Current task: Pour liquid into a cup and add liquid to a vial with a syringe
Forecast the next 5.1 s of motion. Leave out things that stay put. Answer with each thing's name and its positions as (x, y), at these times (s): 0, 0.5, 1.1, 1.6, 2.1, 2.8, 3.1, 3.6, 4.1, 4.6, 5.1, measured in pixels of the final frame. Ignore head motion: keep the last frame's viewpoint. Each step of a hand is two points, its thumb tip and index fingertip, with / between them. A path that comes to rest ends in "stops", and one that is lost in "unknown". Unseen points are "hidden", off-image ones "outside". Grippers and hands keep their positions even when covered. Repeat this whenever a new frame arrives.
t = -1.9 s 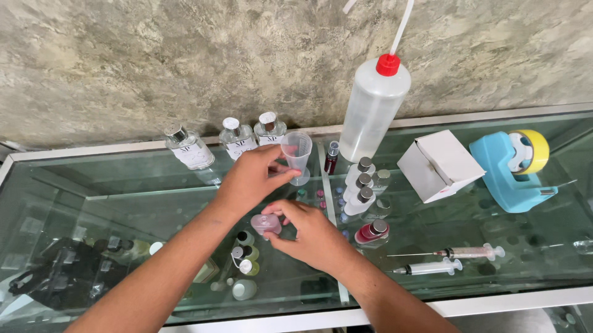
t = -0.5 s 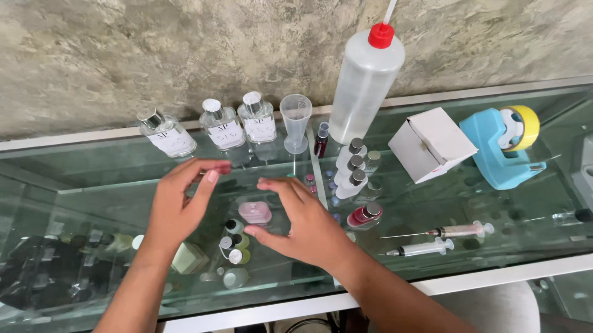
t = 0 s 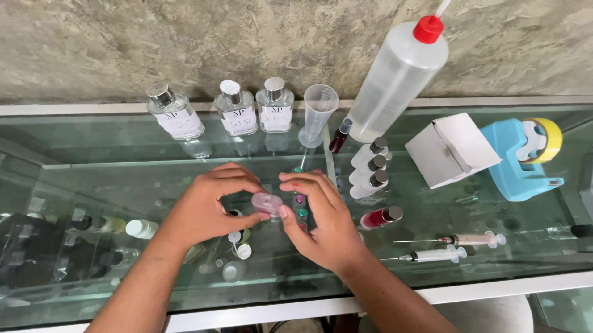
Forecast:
small pink bottle: (267, 203) (278, 210) (276, 212) (281, 213) stops
pink-tinted syringe with red needle hub: (473, 240) (473, 240) (473, 240) (473, 240) (473, 240) (474, 241) (492, 242) (550, 232) (507, 214) (498, 214) (499, 214)
left hand: (263, 214)/(263, 199) (274, 225)/(269, 207) (276, 229)/(271, 211) (282, 232)/(277, 212) (285, 232)/(277, 214) (286, 231)/(277, 213) (285, 230)/(278, 213) (272, 217)/(281, 201) (281, 183)/(290, 172) (339, 146)/(361, 115) (310, 142)/(333, 140)
right hand: (284, 206)/(280, 188) (281, 210)/(274, 189) (288, 209)/(275, 194) (319, 272)/(310, 263) (479, 230)/(471, 219) (483, 252)/(475, 236) (499, 255)/(493, 237) (573, 244)/(561, 228) (528, 216)/(509, 213) (517, 216)/(506, 211) (518, 217)/(507, 211)

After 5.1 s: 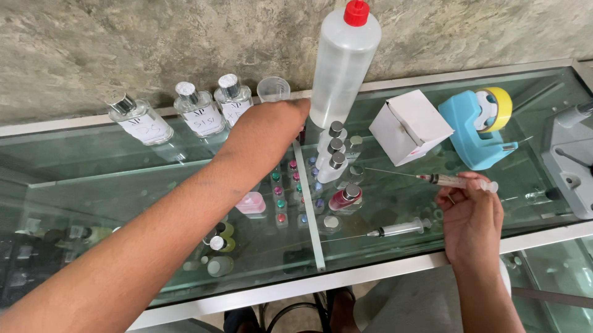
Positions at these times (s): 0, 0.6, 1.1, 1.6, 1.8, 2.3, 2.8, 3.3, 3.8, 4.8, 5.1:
pink-tinted syringe with red needle hub: (456, 182) (501, 201) (361, 164) (250, 156) (251, 158) (301, 255) (309, 256) (298, 263) (301, 269) (333, 256) (325, 266)
dark red glass vial: (301, 134) (293, 172) (292, 172) (292, 172) (292, 172) (291, 170) (311, 217) (306, 224) (301, 230) (330, 223) (323, 237)
black spray top with clear cap: (301, 114) (301, 114) (301, 114) (301, 114) (301, 114) (299, 165) (309, 207) (301, 218) (290, 226) (269, 225) (288, 222)
left hand: (269, 133)/(290, 128) (270, 167)/(272, 170) (294, 159)/(287, 132) (224, 208)/(239, 188) (220, 181)/(240, 179) (291, 181)/(297, 167) (306, 231)/(326, 211) (296, 242)/(303, 212) (283, 244)/(295, 197) (284, 229)/(277, 214) (288, 229)/(284, 232)
right hand: (472, 182)/(462, 178) (532, 195)/(527, 187) (493, 146)/(467, 132) (402, 140)/(384, 142) (410, 144)/(393, 149) (322, 263)/(330, 252) (309, 248)/(303, 226) (308, 245)/(304, 225) (301, 248)/(300, 229) (320, 243)/(326, 222) (310, 254)/(309, 231)

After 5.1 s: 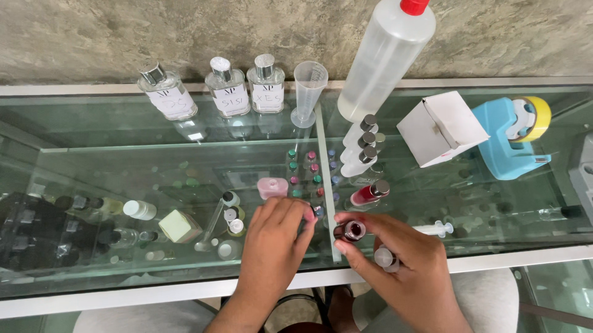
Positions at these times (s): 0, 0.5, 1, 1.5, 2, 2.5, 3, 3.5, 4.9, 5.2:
pink-tinted syringe with red needle hub: (385, 258) (371, 262) (374, 255) (481, 186) (431, 166) (426, 165) (432, 166) (427, 166) (411, 163) (409, 163)
dark red glass vial: (350, 230) (339, 238) (327, 240) (329, 231) stops
left hand: (313, 219)/(308, 221) (325, 243)/(311, 227) (328, 245)/(322, 226) (332, 244)/(326, 219) (329, 241)/(325, 216) stops
right hand: (341, 246)/(342, 222) (331, 252)/(329, 220) (332, 268)/(338, 218) (552, 169)/(538, 169) (469, 134)/(455, 163) (464, 142)/(451, 160) (470, 140)/(459, 158) (463, 139)/(450, 161) (449, 132)/(430, 156) (441, 138)/(425, 154)

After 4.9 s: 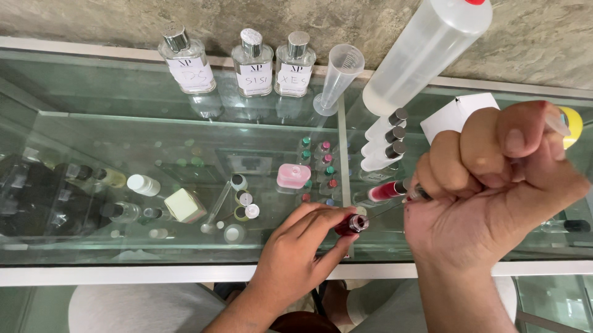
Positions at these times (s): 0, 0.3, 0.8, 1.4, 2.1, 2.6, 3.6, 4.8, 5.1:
pink-tinted syringe with red needle hub: (482, 162) (480, 162) (500, 175) (393, 262) (385, 244) (409, 224) (383, 230) (427, 244) (406, 242)
dark red glass vial: (351, 225) (352, 225) (349, 222) (332, 212) (332, 211) (338, 216) (343, 219) (337, 214) (340, 214)
black spray top with clear cap: hidden hidden hidden hidden hidden (385, 218) (352, 213) stops
left hand: (354, 235)/(352, 212) (353, 234)/(353, 211) (352, 234)/(350, 209) (335, 225)/(331, 204) (335, 222)/(328, 205) (340, 226)/(336, 206) (348, 230)/(346, 207) (344, 224)/(343, 203) (343, 225)/(343, 203)
right hand: (540, 132)/(505, 156) (529, 137)/(500, 154) (581, 153)/(543, 173) (368, 249)/(377, 253) (342, 254)/(338, 252) (385, 224)/(378, 207) (359, 229)/(347, 194) (437, 256)/(442, 238) (417, 260)/(415, 249)

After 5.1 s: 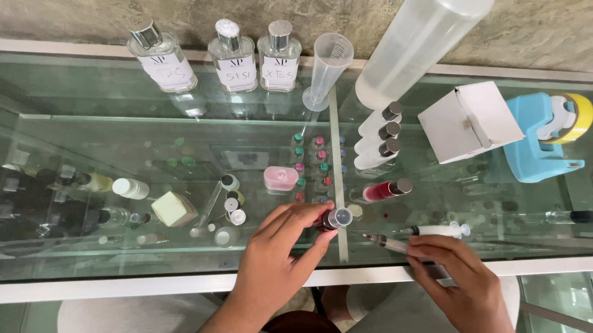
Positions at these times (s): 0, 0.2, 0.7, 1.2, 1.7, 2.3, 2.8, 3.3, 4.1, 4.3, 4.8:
pink-tinted syringe with red needle hub: (400, 246) (398, 240) (423, 250) stops
dark red glass vial: (327, 221) (327, 221) (323, 222) (322, 219) (320, 219) (323, 220) (327, 222) (336, 257) (336, 234) (337, 234) (372, 198)
black spray top with clear cap: (340, 217) (340, 218) (330, 221) (331, 214) (330, 212) (332, 214) (341, 213) (349, 243) (353, 224) (355, 226) (392, 192)
left hand: (331, 232)/(331, 209) (332, 233)/(331, 209) (329, 234)/(331, 207) (327, 233)/(329, 204) (327, 232)/(328, 203) (330, 234)/(330, 206) (328, 236)/(335, 202) (331, 269)/(344, 236) (336, 251)/(343, 214) (338, 250)/(342, 213) (377, 212)/(377, 182)
right hand: (413, 263)/(410, 252) (411, 257)/(410, 247) (344, 224)/(330, 209) (338, 223)/(332, 207) (337, 222)/(333, 213) (341, 224)/(334, 209) (348, 233)/(323, 196) (354, 257)/(310, 241) (348, 234)/(327, 225) (350, 234)/(330, 223) (461, 248)/(459, 232)

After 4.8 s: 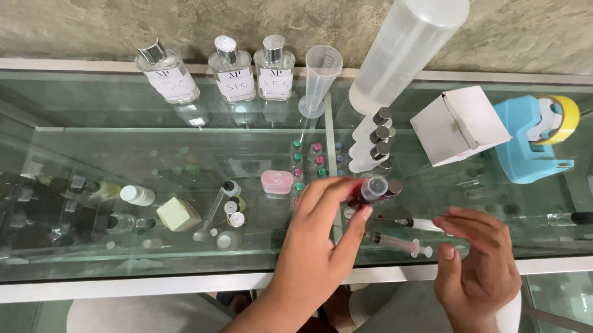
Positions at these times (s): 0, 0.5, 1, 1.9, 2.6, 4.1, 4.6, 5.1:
pink-tinted syringe with red needle hub: (398, 243) (398, 243) (398, 243) (405, 244) (490, 210) (264, 117) (255, 111) (245, 109)
dark red glass vial: (359, 196) (350, 122) (341, 124) (338, 122) (338, 122) hidden hidden hidden
black spray top with clear cap: (373, 189) (360, 97) (350, 110) (346, 105) (346, 105) hidden hidden hidden
left hand: (363, 209)/(364, 181) (356, 131)/(350, 117) (339, 134)/(338, 117) (268, 179)/(279, 167) (243, 183)/(252, 148) (271, 195)/(273, 176) stops
right hand: (447, 243)/(447, 228) (452, 229)/(450, 223) (447, 229)/(442, 224) (409, 254)/(415, 243) (526, 210)/(520, 193) (318, 100)/(312, 128) (325, 101)/(305, 120) (278, 92)/(270, 114)

